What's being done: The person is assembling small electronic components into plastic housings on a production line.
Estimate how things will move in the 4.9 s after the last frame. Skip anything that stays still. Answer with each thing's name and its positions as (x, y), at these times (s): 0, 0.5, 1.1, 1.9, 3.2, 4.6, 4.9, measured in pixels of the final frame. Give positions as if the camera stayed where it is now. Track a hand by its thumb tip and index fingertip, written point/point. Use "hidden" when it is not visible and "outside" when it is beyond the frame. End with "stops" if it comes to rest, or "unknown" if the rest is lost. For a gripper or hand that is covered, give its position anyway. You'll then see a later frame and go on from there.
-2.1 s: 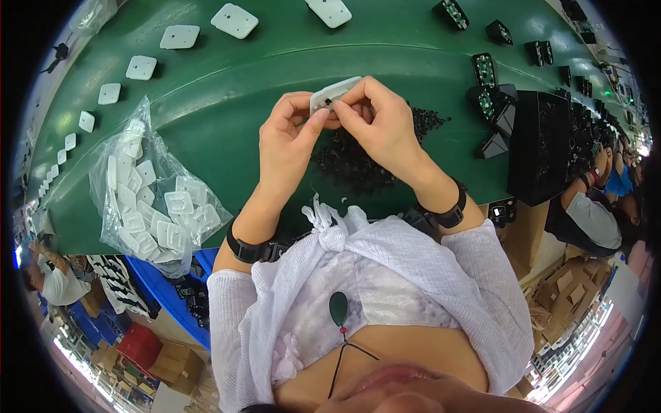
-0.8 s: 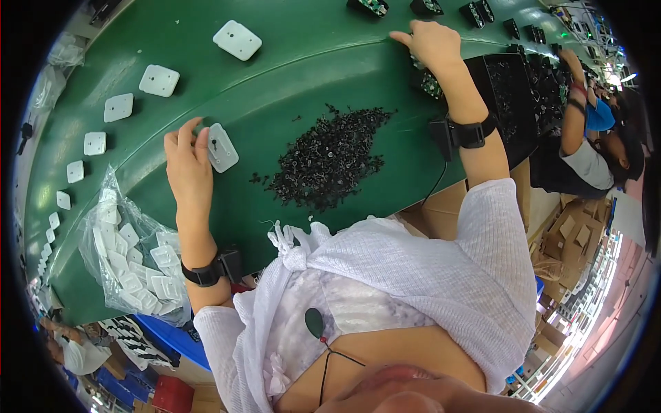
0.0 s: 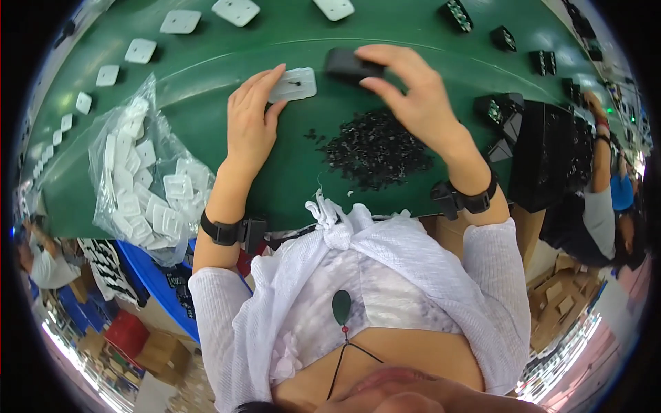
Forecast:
white plastic cover: (293, 85) (283, 84) (267, 83) (382, 7) outside stops
white plastic cover: hidden hidden hidden hidden (320, 111) (338, 87) (334, 89)
black housing with circuit board: (353, 65) (274, 87) (266, 61) outside (357, 3) stops
left hand: (274, 98)/(282, 68) (255, 105)/(274, 76) (283, 87)/(277, 75) (168, 190)/(162, 166) (301, 110)/(312, 96) (328, 106)/(328, 98) (327, 105)/(323, 103)
right hand: (370, 80)/(367, 52) (303, 93)/(285, 75) (301, 69)/(289, 40) outside (406, 90)/(407, 85) (343, 101)/(349, 98) (335, 107)/(342, 100)

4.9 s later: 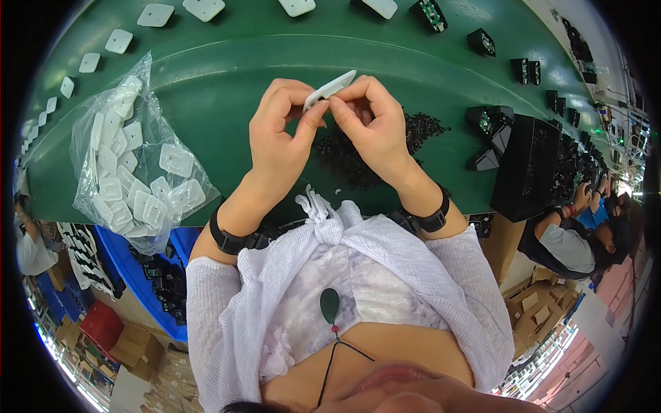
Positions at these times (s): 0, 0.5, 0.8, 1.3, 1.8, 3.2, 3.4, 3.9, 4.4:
white plastic cover: (330, 89) (334, 102) (279, 82) (284, 75) hidden (317, 69) (338, 46) (416, 18) (391, 23)
black housing with circuit board: (429, 15) (429, 15) (420, 10) (413, 57) (306, 73) (317, 48) (347, 24) (366, 23) (381, 23)
small black plug: (322, 99) (323, 104) (274, 78) (286, 70) hidden hidden hidden hidden hidden
left hand: (322, 104)/(318, 102) (307, 112)/(318, 101) (261, 65)/(262, 63) (287, 97)/(270, 59) (276, 94)/(293, 58) (313, 85)/(310, 73) (275, 96)/(269, 82) (127, 136)/(111, 153) (106, 163)/(104, 166)
right hand: (329, 107)/(337, 100) (330, 109)/(346, 99) (398, 7)/outside (423, 64)/(428, 40) (328, 84)/(318, 56) (327, 65)/(326, 34) (358, 38)/(359, 9) (417, 12)/outside (417, 24)/(414, 5)

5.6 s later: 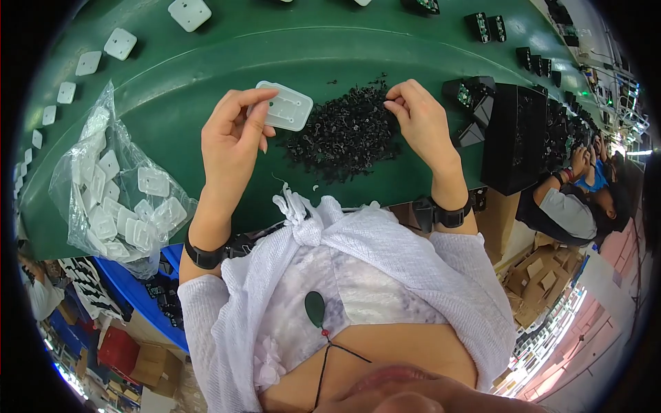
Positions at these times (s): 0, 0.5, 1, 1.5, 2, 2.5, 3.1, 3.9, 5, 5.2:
white plastic cover: (283, 106) (287, 107) (291, 107) (300, 83) (296, 87) (300, 78) (297, 90) (258, 76) hidden hidden
black housing with circuit board: (421, 4) (421, 4) (421, 4) (421, 4) (421, 4) (421, 4) (421, 4) outside (269, 71) (271, 70)
small black plug: hidden hidden hidden (321, 77) (296, 87) (289, 87) (285, 97) (256, 68) hidden hidden
right hand: (390, 101)/(395, 97) (394, 78)/(395, 64) (384, 74)/(382, 68) (328, 76)/(329, 72) (305, 89)/(304, 79) (303, 93)/(307, 88) (303, 91)/(315, 68) (383, 2)/outside (296, 78)/(280, 55) (302, 77)/(283, 53)

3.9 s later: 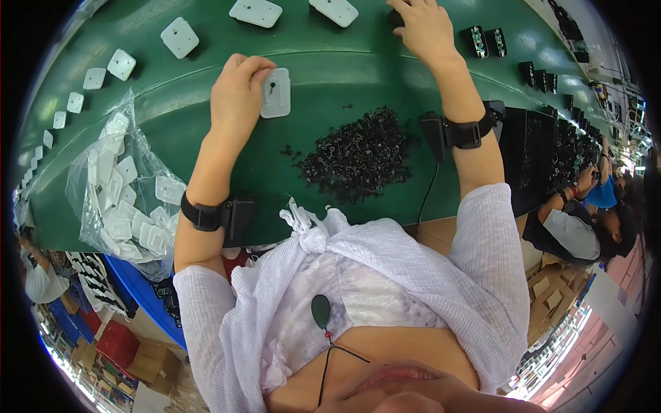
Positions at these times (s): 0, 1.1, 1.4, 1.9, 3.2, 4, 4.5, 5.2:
white plastic cover: (275, 93) hidden hidden (297, 88) (372, 21) stops
white plastic cover: hidden hidden hidden hidden (156, 197) (302, 124) (312, 119) (312, 106)
black housing with circuit board: (399, 19) (284, 95) (285, 93) (283, 69) hidden hidden (333, 25) (333, 25)
small black plug: hidden hidden hidden hidden hidden (406, 117) (315, 114) (305, 115)
left hand: (266, 69)/(266, 66) (257, 114)/(281, 83) (274, 114)/(286, 85) (285, 97)/(283, 87) (151, 195)/(140, 195) (287, 119)/(296, 109) (307, 120)/(312, 111) (304, 120)/(302, 117)
right hand: (395, 24)/outside (311, 99)/(296, 76) (316, 98)/(299, 74) (304, 83)/(297, 48) (438, 72)/(436, 55) (417, 122)/(415, 114) (325, 118)/(325, 111) (313, 118)/(318, 113)

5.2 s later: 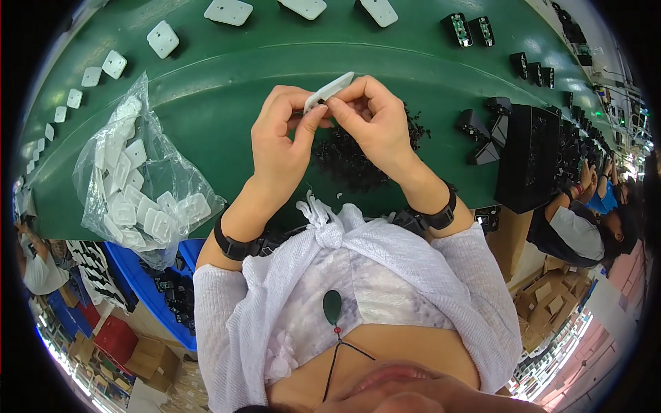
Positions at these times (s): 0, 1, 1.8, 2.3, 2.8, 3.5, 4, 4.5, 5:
white plastic cover: (329, 91) (257, 101) (281, 96) (272, 113) (286, 106) (306, 96) (389, 32) (396, 15) (368, 13)
black housing with circuit board: (471, 124) (466, 123) (453, 88) (262, 101) (255, 101) (300, 74) (384, 15) hidden hidden
small black plug: (321, 101) (251, 96) (282, 95) hidden hidden hidden hidden hidden hidden
left hand: (320, 106)/(318, 103) (243, 74)/(245, 76) (261, 114)/(269, 83) (244, 111)/(252, 84) (250, 125)/(260, 94) (302, 109)/(298, 104) (280, 127)/(279, 110) (147, 154)/(132, 149) (125, 157)/(117, 159)
right hand: (329, 105)/(334, 100) (454, 136)/(467, 109) (449, 92)/(460, 77) (292, 102)/(276, 82) (290, 107)/(275, 90) (305, 97)/(297, 62) (392, 24)/(385, 3) (397, 10)/outside (424, 57)/(421, 44)

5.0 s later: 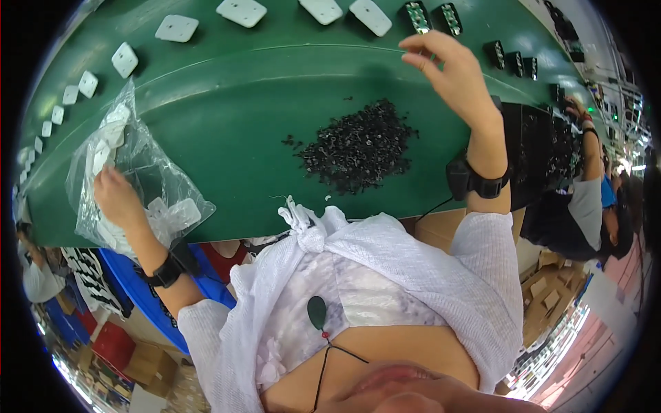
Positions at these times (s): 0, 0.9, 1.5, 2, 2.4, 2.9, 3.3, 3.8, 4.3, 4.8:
white plastic cover: hidden (317, 117) (310, 110) (313, 100) (315, 100) (310, 111) (319, 129) (307, 123) (250, 109) (267, 105)
black housing with circuit board: (415, 17) (415, 17) (415, 17) (415, 17) (415, 17) (415, 17) (415, 17) (415, 17) (415, 17) (412, 35)
small black plug: hidden (380, 101) (315, 107) (306, 110) hidden hidden hidden (298, 123) (249, 104) (270, 101)
left hand: (115, 164)/(108, 165) (298, 117)/(306, 106) (303, 114)/(305, 101) (304, 120)/(305, 112) (304, 118)/(297, 114) (303, 131)/(293, 128) (309, 142)/(303, 141) (274, 125)/(279, 112) (235, 90)/(235, 81) (261, 127)/(250, 89)
right hand: (410, 57)/(407, 44) (391, 103)/(392, 98) (325, 111)/(329, 106) (317, 114)/(322, 111) (317, 114)/(321, 113) (310, 118)/(317, 116) (321, 136)/(329, 128) (307, 133)/(317, 124) (407, 19)/(415, 11) (400, 47)/(409, 24)

